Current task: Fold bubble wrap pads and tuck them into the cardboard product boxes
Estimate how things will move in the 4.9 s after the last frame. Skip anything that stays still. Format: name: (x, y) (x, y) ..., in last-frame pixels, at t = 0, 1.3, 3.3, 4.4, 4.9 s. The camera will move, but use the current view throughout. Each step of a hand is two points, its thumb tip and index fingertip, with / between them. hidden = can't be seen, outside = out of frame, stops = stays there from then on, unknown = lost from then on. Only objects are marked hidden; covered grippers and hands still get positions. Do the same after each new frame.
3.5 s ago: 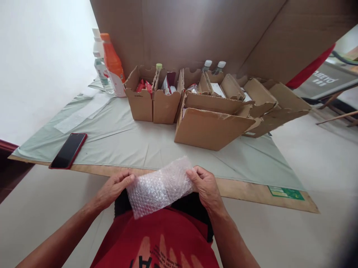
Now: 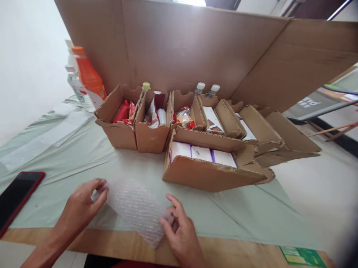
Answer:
clear bubble wrap sheet: (136, 208) (158, 205) (219, 159) (158, 159) (104, 175)
cardboard box of purple and white packs: (213, 164) (213, 164) (213, 164) (156, 171) (110, 187)
left hand: (108, 189)/(107, 186) (142, 221)/(147, 196) (195, 146)/(180, 148) unknown
right hand: (163, 219)/(162, 199) (180, 232)/(173, 215) (273, 161)/(256, 162) (198, 185)/(198, 161) (145, 168)/(147, 148)

